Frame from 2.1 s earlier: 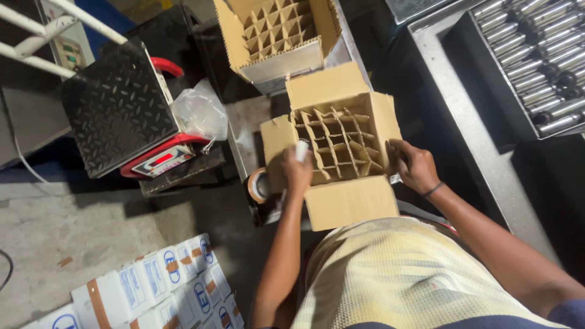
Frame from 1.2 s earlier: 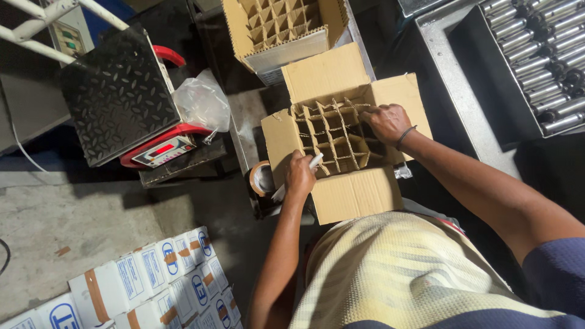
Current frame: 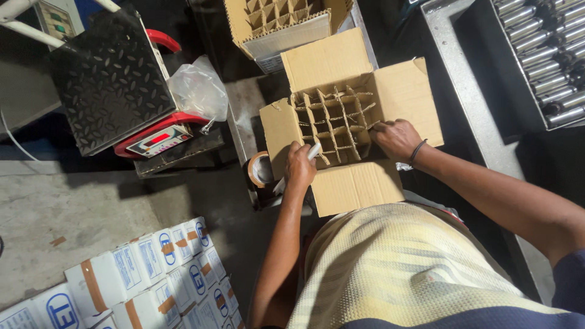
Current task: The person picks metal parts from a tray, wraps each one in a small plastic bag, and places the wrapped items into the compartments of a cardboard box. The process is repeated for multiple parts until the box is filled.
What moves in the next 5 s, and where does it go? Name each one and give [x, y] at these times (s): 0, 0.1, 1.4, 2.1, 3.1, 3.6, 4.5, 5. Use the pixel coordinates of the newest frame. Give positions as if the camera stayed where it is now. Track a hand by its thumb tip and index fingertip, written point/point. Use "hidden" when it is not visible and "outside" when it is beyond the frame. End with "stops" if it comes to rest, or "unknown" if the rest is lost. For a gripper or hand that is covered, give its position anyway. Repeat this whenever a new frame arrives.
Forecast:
bundle of small plastic bags: [309, 156] [310, 156] [311, 154] [308, 157] [352, 153] [399, 132] [397, 141] [437, 145]
shiny metal cylinder: hidden hidden hidden hidden hidden hidden outside [443, 134]
small clear plastic bag: hidden hidden hidden hidden hidden [426, 145] [411, 133] [403, 127]
left hand: [313, 160]/[310, 148] [314, 161]/[310, 149] [315, 158]/[311, 147] [312, 158]/[315, 149] [355, 132]/[355, 125] [420, 135]/[409, 139] [415, 132]/[404, 138] [439, 144]/[439, 136]
right hand: [380, 138]/[378, 137] [379, 137]/[373, 132] [367, 158]/[372, 150] [368, 83]/[362, 83] [396, 134]/[395, 136] [436, 149]/[438, 120] [561, 89]/outside [444, 141]/[442, 127]

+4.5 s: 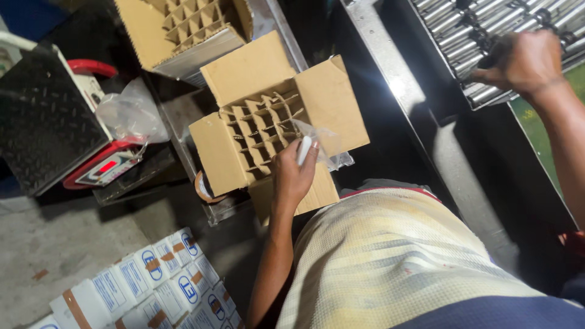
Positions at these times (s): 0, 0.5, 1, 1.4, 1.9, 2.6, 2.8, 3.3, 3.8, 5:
bundle of small plastic bags: [303, 152] [342, 151] [257, 198] [255, 203] [267, 190] [306, 148] [307, 139] [310, 136] [318, 144] [256, 192]
shiny metal cylinder: [498, 62] [345, 140] [263, 136] [272, 136] stops
shiny metal cylinder: hidden hidden hidden hidden hidden hidden hidden hidden [524, 70] [283, 132]
small clear plastic bag: [318, 142] [311, 137] [248, 129] [271, 137] stops
small clear plastic bag: hidden hidden hidden hidden hidden [347, 147] [356, 151] [330, 141] [344, 142] [275, 133]
left hand: [316, 142]/[313, 147] [342, 150]/[344, 141] [245, 167]/[252, 174] [244, 180]/[248, 175] [258, 168]/[256, 159] [325, 131]/[327, 132] [330, 135]/[324, 137] [321, 141]/[307, 148] [330, 139]/[320, 154] [255, 172]/[259, 172]
right hand: [470, 75]/[493, 63] [347, 146]/[343, 134] [270, 145]/[273, 124] [277, 127]/[276, 122] [261, 152]/[267, 146] [346, 134]/[349, 146] [357, 136]/[364, 145] [444, 90]/[466, 63] [482, 80]/[535, 45] [286, 138]/[284, 122]

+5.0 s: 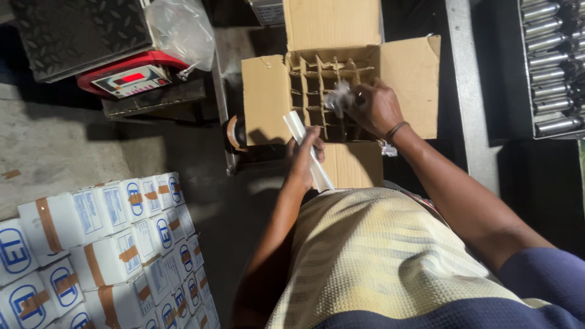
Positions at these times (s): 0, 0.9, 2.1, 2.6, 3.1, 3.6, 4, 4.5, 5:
bundle of small plastic bags: [308, 152] [345, 130] [392, 119] [372, 127] [369, 133] [365, 128] [402, 146] [308, 163] [342, 152]
shiny metal cylinder: hidden hidden hidden [470, 97] [469, 94] [464, 92] [381, 126] [332, 80] [328, 83]
small clear plastic bag: hidden [384, 135] [410, 119] [393, 124] [390, 130] [386, 123] [372, 127] [323, 78] [328, 83]
left hand: [315, 130]/[316, 132] [368, 114]/[368, 117] [412, 113]/[400, 119] [393, 121]/[380, 127] [388, 125]/[374, 135] [383, 120]/[373, 128] [399, 140]/[392, 135] [309, 133]/[309, 134] [336, 124]/[337, 117]
right hand: [352, 106]/[357, 88] [406, 125]/[415, 121] outside [469, 104]/[484, 99] [469, 89]/[477, 98] [483, 93]/[466, 104] [402, 132]/[399, 120] [342, 80]/[345, 66] [363, 113]/[361, 112]

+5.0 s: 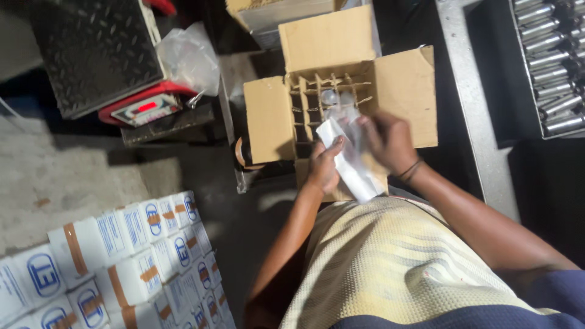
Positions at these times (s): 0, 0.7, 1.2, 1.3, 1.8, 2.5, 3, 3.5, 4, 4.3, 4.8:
bundle of small plastic bags: [347, 163] [345, 128] [365, 140] [367, 140] [370, 142] [368, 164] [333, 136] [313, 169] [322, 159] [362, 151] [363, 139]
shiny metal cylinder: hidden hidden outside outside [399, 141] [365, 150] [371, 156] [345, 95] stops
small clear plastic bag: [347, 123] [362, 124] [386, 134] [389, 134] [368, 119] [335, 151] [371, 157] [345, 95] stops
small clear plastic bag: hidden hidden hidden hidden hidden hidden hidden hidden [354, 134] [377, 158] [379, 125]
left hand: [339, 136]/[340, 129] [363, 122]/[353, 129] [386, 132]/[372, 141] [388, 132]/[375, 140] [387, 136]/[381, 144] [374, 162]/[369, 164] [353, 140]/[361, 147] [311, 149]/[314, 143] [329, 133]/[332, 129] [381, 145]/[379, 144] [374, 135]/[365, 136]
right hand: [363, 124]/[362, 124] [539, 97]/[562, 93] outside outside/[584, 81] [419, 155]/[414, 143] [369, 143]/[365, 137] [372, 145]/[348, 148] [369, 87]/[369, 84] [359, 126]/[361, 130] [390, 155]/[390, 128] [573, 97]/outside

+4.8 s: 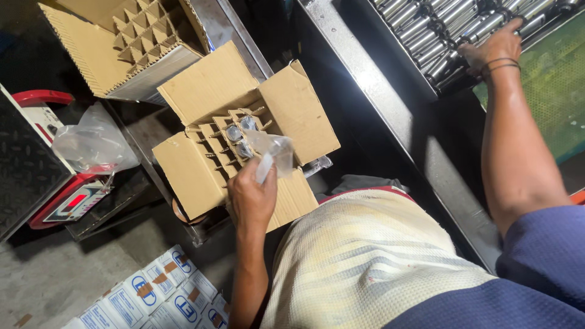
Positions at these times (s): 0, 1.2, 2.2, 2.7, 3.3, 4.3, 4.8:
bundle of small plastic bags: [264, 169] [244, 195] [266, 166] [264, 156] [273, 161] [286, 169] [218, 205]
shiny metal cylinder: [480, 53] [292, 174] hidden hidden hidden [258, 177] [258, 177]
shiny metal cylinder: hidden hidden hidden hidden [487, 43] [306, 161] [251, 168]
small clear plastic bag: [274, 151] [279, 172] hidden hidden hidden [258, 177] [258, 177]
small clear plastic bag: hidden hidden [304, 161] [290, 157] [298, 158] [302, 167] [241, 170]
left hand: [272, 162]/[266, 165] [243, 164]/[248, 162] [279, 150]/[282, 151] [276, 154]/[266, 157] [283, 155]/[279, 157] [303, 157]/[310, 154] [212, 180]/[224, 182]
right hand: [455, 48]/[525, 14] [294, 178]/[290, 160] [315, 146]/[313, 144] [398, 92]/[414, 72] [466, 55]/[488, 36] [304, 164]/[296, 151] [261, 183]/[255, 161]

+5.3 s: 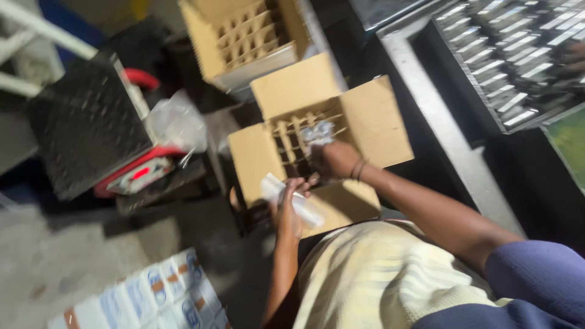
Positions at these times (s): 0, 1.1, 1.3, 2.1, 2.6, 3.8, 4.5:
shiny metal cylinder: [322, 157] hidden hidden hidden hidden [309, 164] [309, 164]
shiny metal cylinder: hidden [530, 90] [508, 95] [484, 100] [373, 154] [327, 155] [338, 172]
small clear plastic bag: [322, 157] hidden hidden hidden hidden [309, 164] [309, 164]
small clear plastic bag: hidden [329, 151] [312, 153] [337, 156] [340, 162] [325, 156] [338, 172]
left hand: [291, 182]/[292, 179] [316, 154]/[315, 159] [299, 155]/[293, 169] [322, 155]/[318, 166] [307, 162]/[316, 174] [295, 180]/[291, 182] [319, 179]/[319, 178]
right hand: [318, 169]/[318, 157] [429, 128]/[443, 102] [482, 100]/[497, 92] [476, 106]/[475, 99] [362, 155]/[356, 145] [328, 170]/[325, 163] outside

